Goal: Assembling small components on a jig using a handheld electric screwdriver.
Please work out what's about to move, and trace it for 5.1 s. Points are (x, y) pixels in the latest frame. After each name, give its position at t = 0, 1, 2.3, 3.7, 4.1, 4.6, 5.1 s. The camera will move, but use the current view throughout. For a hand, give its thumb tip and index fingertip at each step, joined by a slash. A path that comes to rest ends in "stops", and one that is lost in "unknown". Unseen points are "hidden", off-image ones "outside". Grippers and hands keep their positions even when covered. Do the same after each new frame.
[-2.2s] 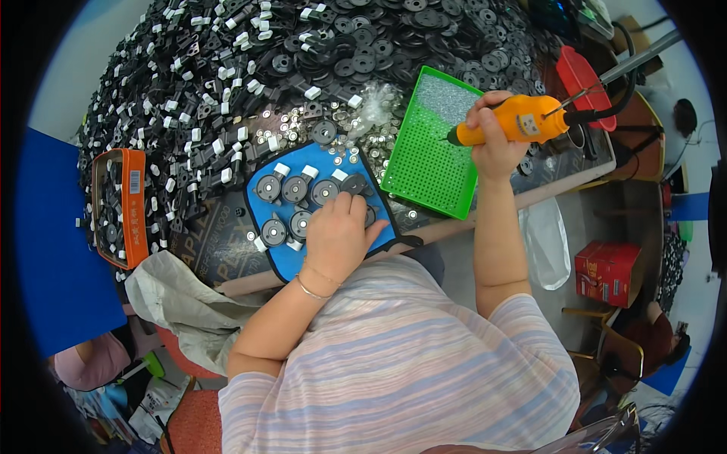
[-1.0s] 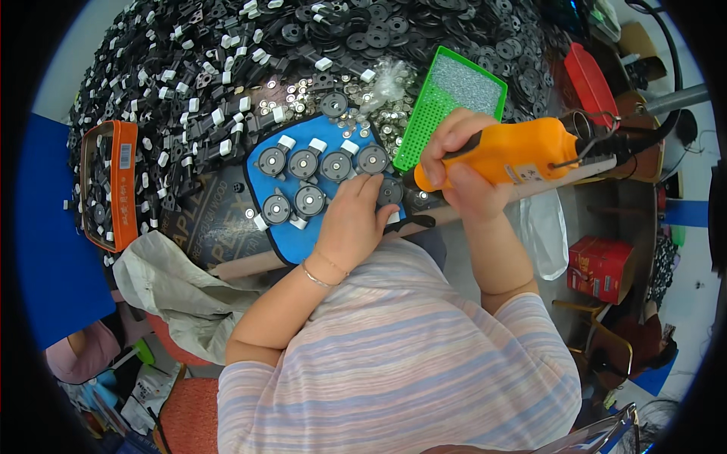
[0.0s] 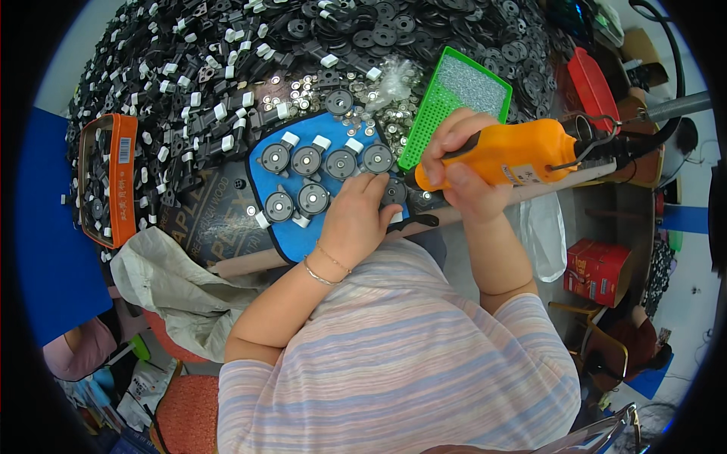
orange electric screwdriver: (502, 154) (516, 169) (490, 163) (572, 142) (559, 195) (507, 201) (582, 175)
black disc assembly with white tab: (393, 193) (394, 194) hidden (384, 205) (388, 201) stops
right hand: (446, 170)/(450, 140) (461, 182)/(460, 146) (422, 201)/(424, 166) (541, 129)/(553, 122) (517, 215)/(510, 176) (437, 228)/(438, 194) (559, 227)/(539, 183)

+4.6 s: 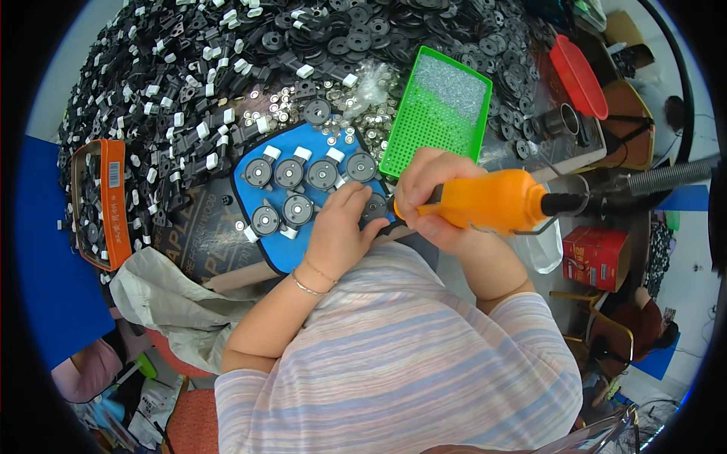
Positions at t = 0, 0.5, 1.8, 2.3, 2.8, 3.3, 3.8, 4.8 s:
orange electric screwdriver: (477, 202) (556, 169) (572, 96) stops
left hand: (383, 224)/(369, 191) (383, 225)/(370, 189) (410, 215)/(421, 188) (408, 216)/(420, 189) (408, 220)/(408, 198) (407, 219)/(405, 203) (428, 184)/(425, 155) (452, 128)/(450, 105)
right hand: (414, 232)/(414, 197) (542, 222)/(517, 178) (411, 78)/(413, 69) (399, 165)/(386, 148) (432, 201)/(418, 145) (414, 215)/(395, 158) (424, 219)/(416, 155) (432, 128)/(433, 96)

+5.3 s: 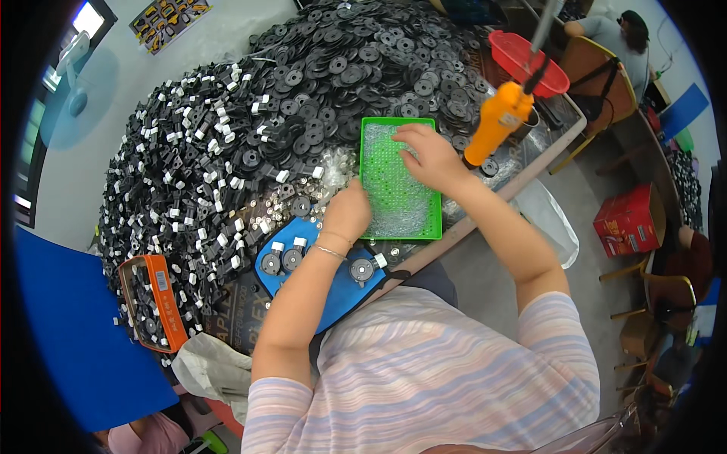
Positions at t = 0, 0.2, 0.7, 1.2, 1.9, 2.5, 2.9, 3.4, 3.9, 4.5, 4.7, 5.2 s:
orange electric screwdriver: (498, 123) (498, 123) (498, 123) (514, 117) (536, 126) (548, 135) (536, 139) (552, 142) (558, 145) (545, 140) (527, 140) (532, 138)
green perforated screw tray: (400, 178) (387, 180) (409, 183) (387, 169) (376, 165) (381, 181) (396, 182) (411, 208) (395, 192) (352, 162) (366, 178) (354, 165)
left hand: (365, 196)/(355, 192) (353, 190)/(346, 187) (365, 193)/(358, 191) (345, 186)/(342, 184) (333, 188)/(326, 186) (344, 199)/(337, 197) (351, 202)/(345, 200) (366, 214)/(359, 212) (352, 210)/(347, 204) (316, 190)/(311, 179) (321, 197)/(316, 190) (317, 195)/(312, 189)
right hand: (411, 154)/(401, 140) (447, 177)/(449, 175) (485, 155)/(520, 140) (489, 126)/(560, 105) (510, 119)/(523, 105) (522, 129)/(534, 116) (517, 131)/(529, 119) (528, 134)/(541, 122) (535, 134)/(546, 125) (516, 134)/(528, 122) (498, 135)/(510, 122) (503, 134)/(516, 122)

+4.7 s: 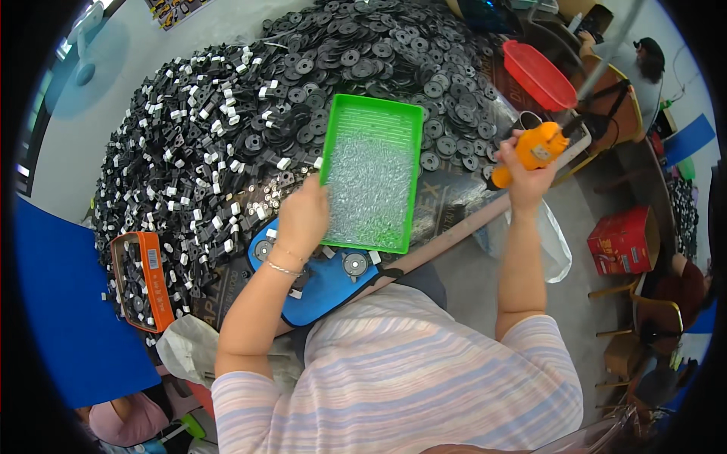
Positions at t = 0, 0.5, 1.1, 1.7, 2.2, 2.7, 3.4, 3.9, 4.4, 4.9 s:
orange electric screwdriver: (532, 151) (537, 150) (550, 154) (547, 156) (532, 155) (538, 159) (540, 153) (534, 156) (550, 159) (553, 176)
green perforated screw tray: (368, 173) (357, 158) (362, 161) (382, 198) (392, 209) (369, 171) (354, 158) (381, 163) (408, 178) (405, 190)
left hand: (322, 187)/(317, 179) (317, 185)/(313, 178) (325, 187)/(320, 179) (343, 203)/(338, 200) (347, 208)/(340, 205) (325, 199)/(320, 184) (319, 193)/(314, 178) (341, 191)/(333, 182) (415, 213)/(394, 211) (445, 222)/(427, 226)
right hand: (504, 143)/(517, 131) (509, 142)/(523, 131) (521, 143)/(534, 134) (518, 146)/(531, 137) (507, 147)/(523, 136) (509, 150)/(523, 139) (507, 145)/(521, 134) (507, 149)/(520, 138) (524, 150)/(537, 139) (534, 167)/(545, 153)

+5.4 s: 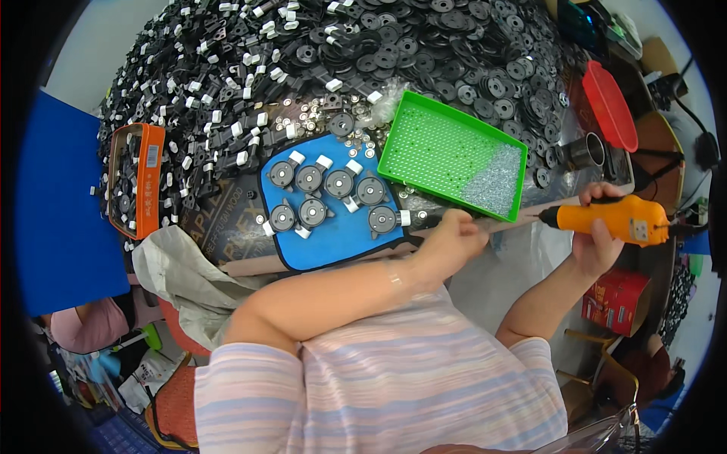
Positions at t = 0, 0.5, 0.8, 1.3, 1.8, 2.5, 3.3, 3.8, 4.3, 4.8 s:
orange electric screwdriver: (611, 219) (529, 167) (503, 156) (497, 153) (462, 175) (472, 169) (488, 150) (503, 164) (434, 193) (455, 183)
left hand: (481, 235)/(475, 223) (357, 204)/(378, 182) (366, 216)/(380, 185) (369, 220)/(380, 190) (371, 218)/(380, 188) (373, 216)/(381, 189) unknown
right hand: (601, 225)/(611, 191) (481, 167)/(500, 137) (443, 152)/(462, 132) (445, 150)/(458, 129) (394, 185)/(408, 149) (402, 192)/(406, 151) (434, 155)/(441, 129) (454, 169)/(458, 137) (366, 217)/(371, 181) (390, 202)/(396, 170)

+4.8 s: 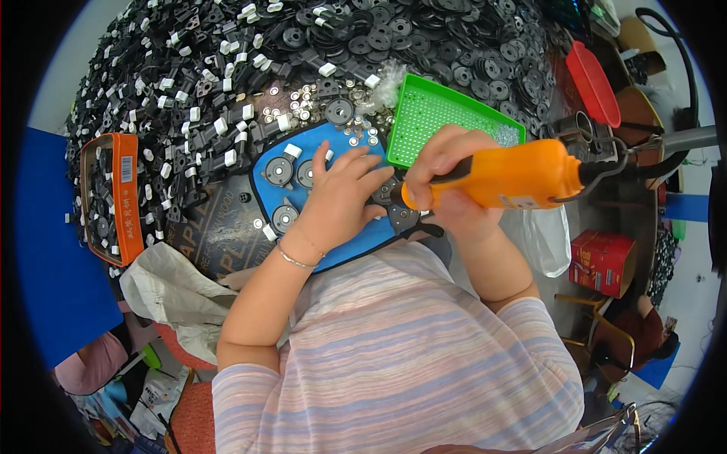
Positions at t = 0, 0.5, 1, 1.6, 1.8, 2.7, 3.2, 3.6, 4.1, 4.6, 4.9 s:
orange electric screwdriver: (500, 177) (517, 199) (494, 187) (471, 180) (550, 166) (573, 169) (563, 166) (533, 148) (514, 136) (538, 139) (477, 164)
black disc assembly with white tab: hidden hidden hidden hidden hidden (343, 178) (343, 178) (343, 176) (357, 179) stops
crumpled clear plastic bag: (387, 85) (387, 85) (387, 85) (387, 85) (387, 85) (380, 74) (358, 73) stops
left hand: (378, 209)/(387, 179) (381, 207)/(379, 204) (374, 207)/(384, 169) (376, 203)/(387, 174) (375, 207)/(387, 173) (350, 81)/(362, 75) (385, 156)/(395, 128) (337, 190)/(351, 156) (352, 197)/(360, 164) (351, 199)/(364, 164) (353, 199)/(366, 167)
right hand: (435, 199)/(433, 163) (473, 215)/(463, 172) (425, 206)/(432, 170) (400, 206)/(403, 173) (533, 198)/(513, 146) (558, 181)/(551, 151) (537, 177)/(535, 144) (481, 143)/(500, 122) (458, 133)/(474, 112) (485, 137)/(495, 112) (407, 189)/(407, 148)

